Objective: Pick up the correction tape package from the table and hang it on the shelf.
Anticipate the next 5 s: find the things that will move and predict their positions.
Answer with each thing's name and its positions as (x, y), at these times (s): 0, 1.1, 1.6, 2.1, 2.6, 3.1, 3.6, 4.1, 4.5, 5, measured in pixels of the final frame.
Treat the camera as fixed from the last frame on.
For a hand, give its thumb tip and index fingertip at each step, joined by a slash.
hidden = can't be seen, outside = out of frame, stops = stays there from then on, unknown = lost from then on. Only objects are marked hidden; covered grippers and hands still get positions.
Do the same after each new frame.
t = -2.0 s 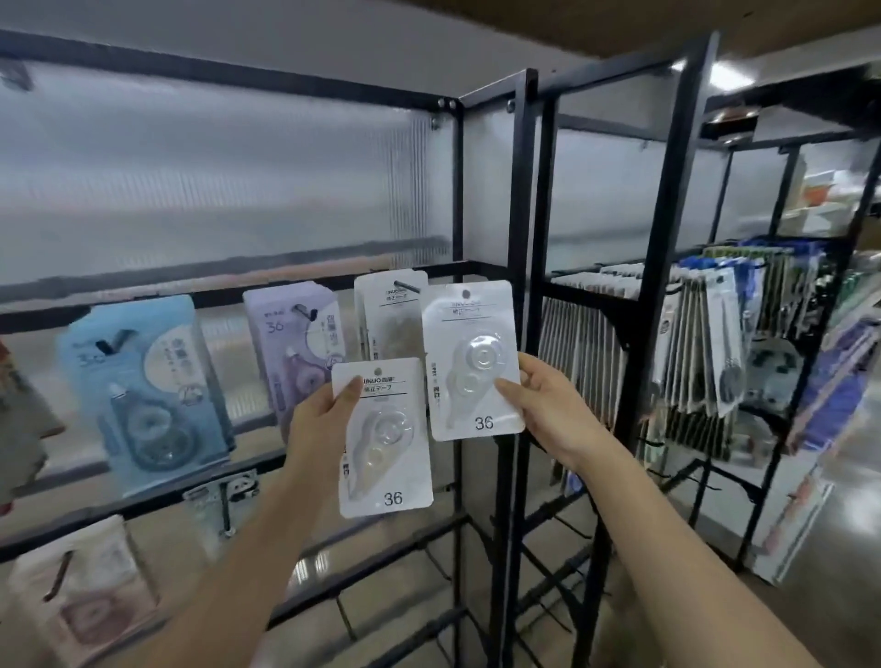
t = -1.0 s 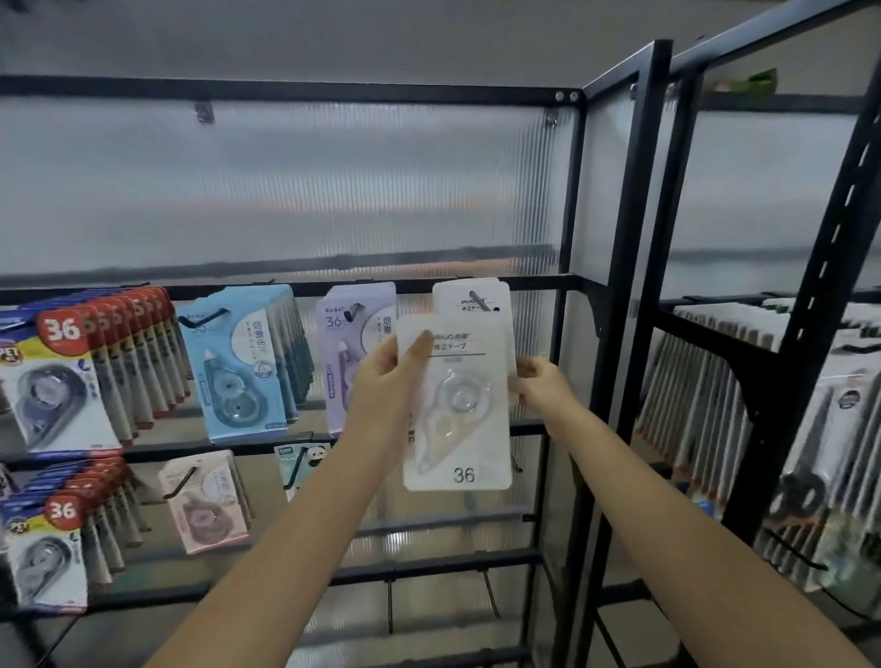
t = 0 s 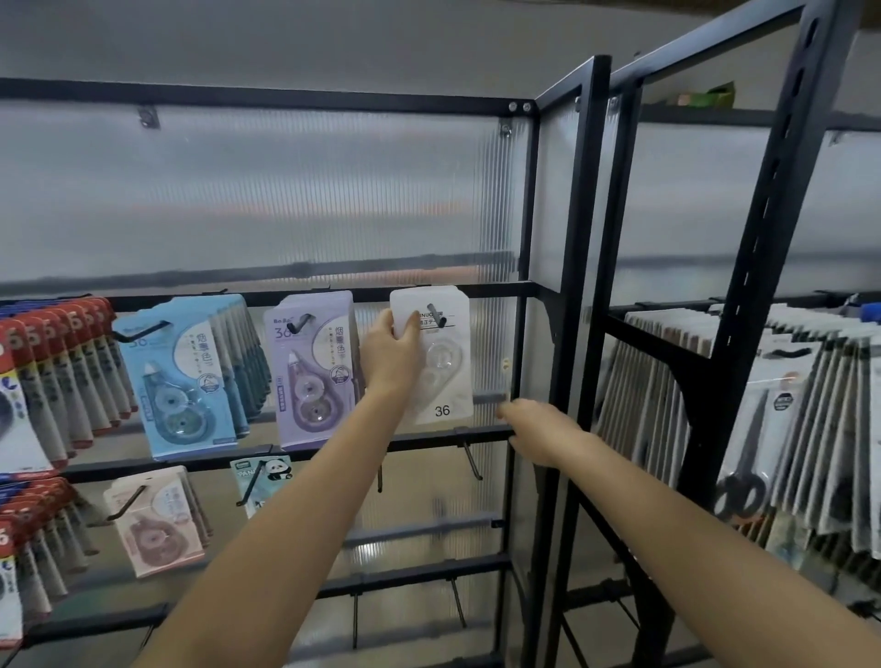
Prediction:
white correction tape pack: (435, 358) hidden hidden hidden hidden hidden hidden hidden hidden outside
left hand: (414, 311)/(415, 324) outside unknown
right hand: (517, 433)/(494, 410) outside unknown

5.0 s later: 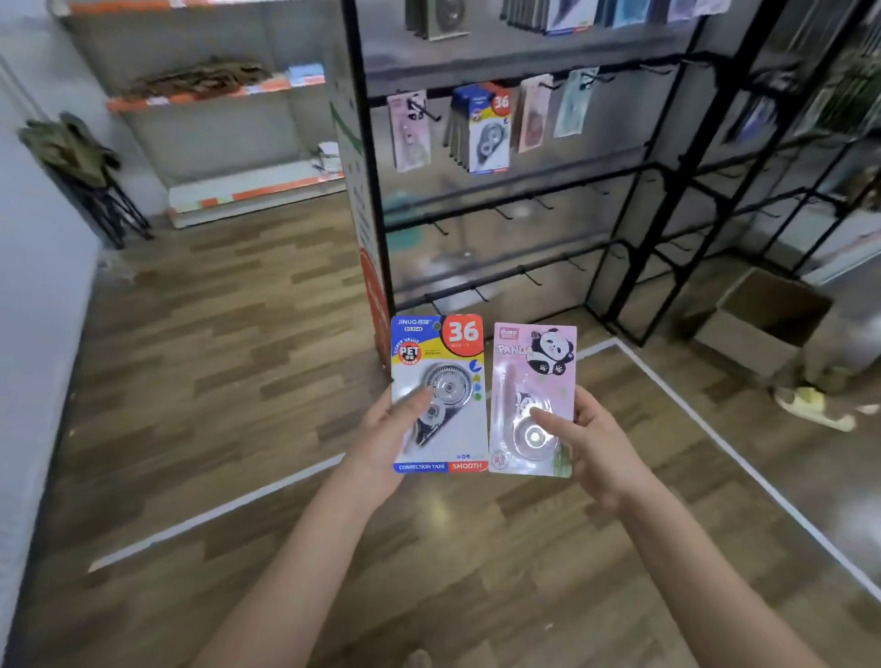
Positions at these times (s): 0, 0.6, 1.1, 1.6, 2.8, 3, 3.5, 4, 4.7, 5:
blue and red 36 correction tape pack: (439, 393) (565, 209) (539, 159) (511, 133) (497, 131) stops
pink panda correction tape pack: (533, 399) (637, 204) (597, 139) (572, 137) (577, 146) (574, 145) (566, 138) (501, 107) (471, 126) (450, 117)
left hand: (441, 397)/(437, 379) (568, 203)/(565, 206) (541, 155)/(532, 161) (507, 137)/(505, 129) (495, 133)/(482, 142) (493, 136)/(479, 148) (474, 157)/(469, 167) (431, 190)/(421, 193) (425, 221)/(409, 227) (427, 228)/(413, 236)
right hand: (533, 419)/(530, 391) (630, 223)/(627, 214) (590, 159)/(581, 152) (566, 161)/(557, 153) (567, 171)/(561, 166) (564, 172)/(558, 167) (554, 169)/(550, 160) (485, 151)/(480, 131) (456, 158)/(450, 149) (437, 142)/(433, 135)

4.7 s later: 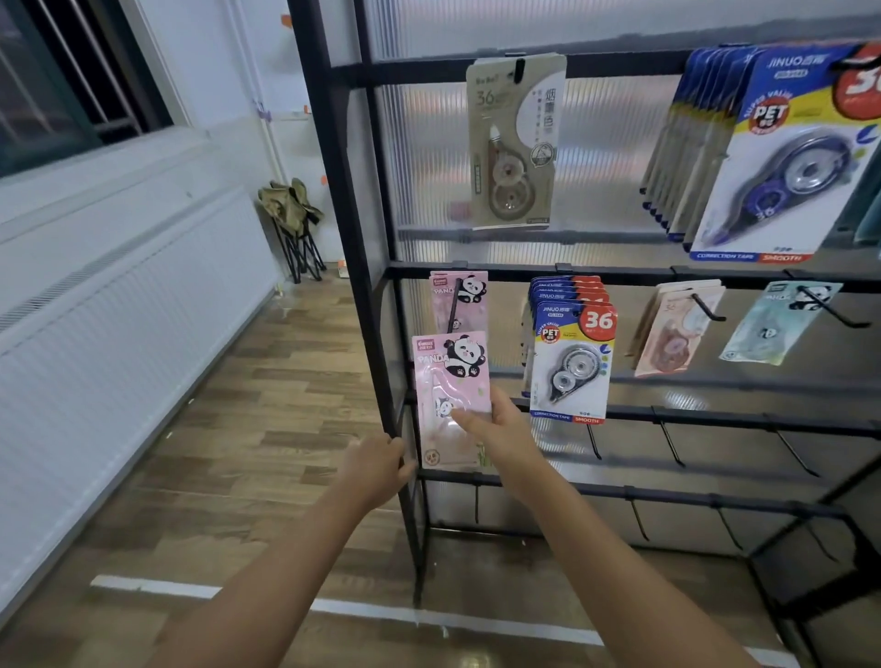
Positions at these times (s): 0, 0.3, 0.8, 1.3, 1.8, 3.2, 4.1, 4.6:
pink panda correction tape pack: (453, 399) (456, 351) (461, 318) stops
left hand: (414, 453)/(398, 446) (416, 462)/(400, 460) (407, 480)/(397, 470) (383, 545)/(358, 512) outside unknown
right hand: (452, 410)/(457, 385) (454, 360)/(461, 342) (456, 362)/(476, 359) (444, 505)/(433, 476) outside outside unknown

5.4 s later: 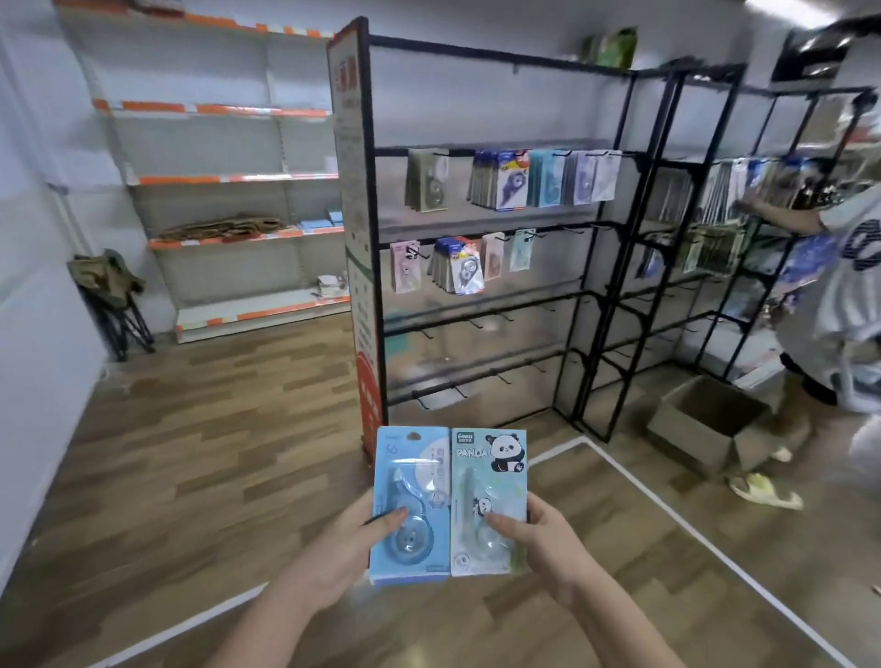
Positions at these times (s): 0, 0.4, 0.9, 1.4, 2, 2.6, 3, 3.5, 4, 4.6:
light blue correction tape pack: (410, 503) (502, 362) (551, 285) (544, 268) (529, 261) (529, 262) (530, 263) (549, 253) (584, 198) (573, 182)
green panda correction tape pack: (489, 500) (552, 371) (601, 289) (571, 252) (548, 254) (544, 256) (531, 252) stops
left hand: (408, 516)/(415, 487) (497, 377)/(497, 371) (544, 298)/(547, 293) (536, 281)/(535, 279) (526, 272)/(520, 275) (526, 269)/(517, 274) (526, 271)/(521, 274) (546, 260)/(540, 260) (582, 200)/(578, 200) (573, 179)/(568, 181)
right hand: (485, 531)/(479, 503) (546, 389)/(547, 382) (596, 296)/(596, 294) (568, 260)/(565, 256) (547, 260)/(544, 256) (543, 260)/(537, 261) (533, 253)/(529, 257) (559, 267)/(561, 270) (592, 233)/(584, 233) (591, 232)/(583, 232)

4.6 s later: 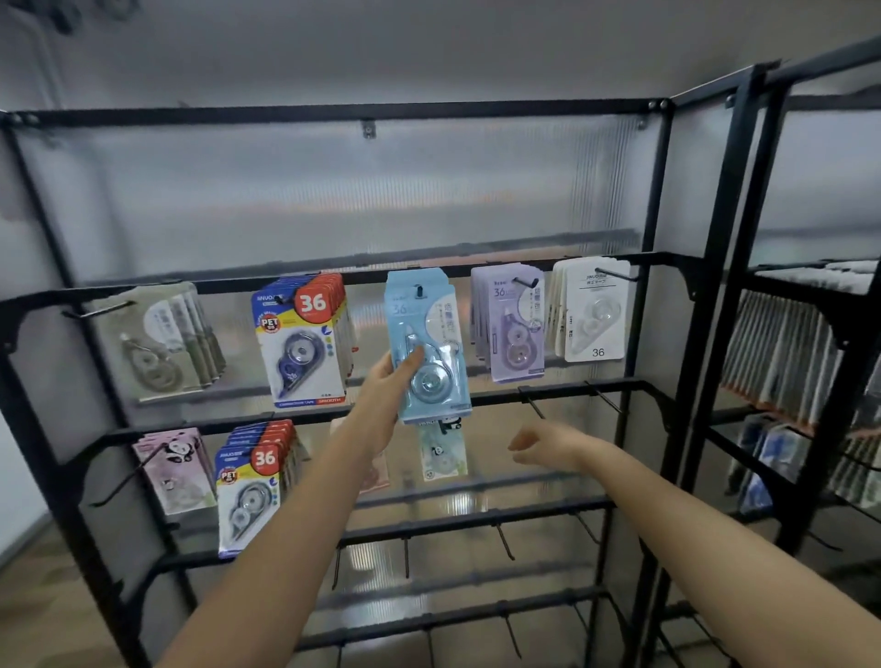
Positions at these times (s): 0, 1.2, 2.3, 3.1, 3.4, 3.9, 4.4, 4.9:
light blue correction tape pack: (428, 353) (407, 338) hidden hidden hidden hidden hidden hidden
left hand: (424, 348)/(429, 346) outside unknown
right hand: (512, 456)/(506, 444) outside unknown

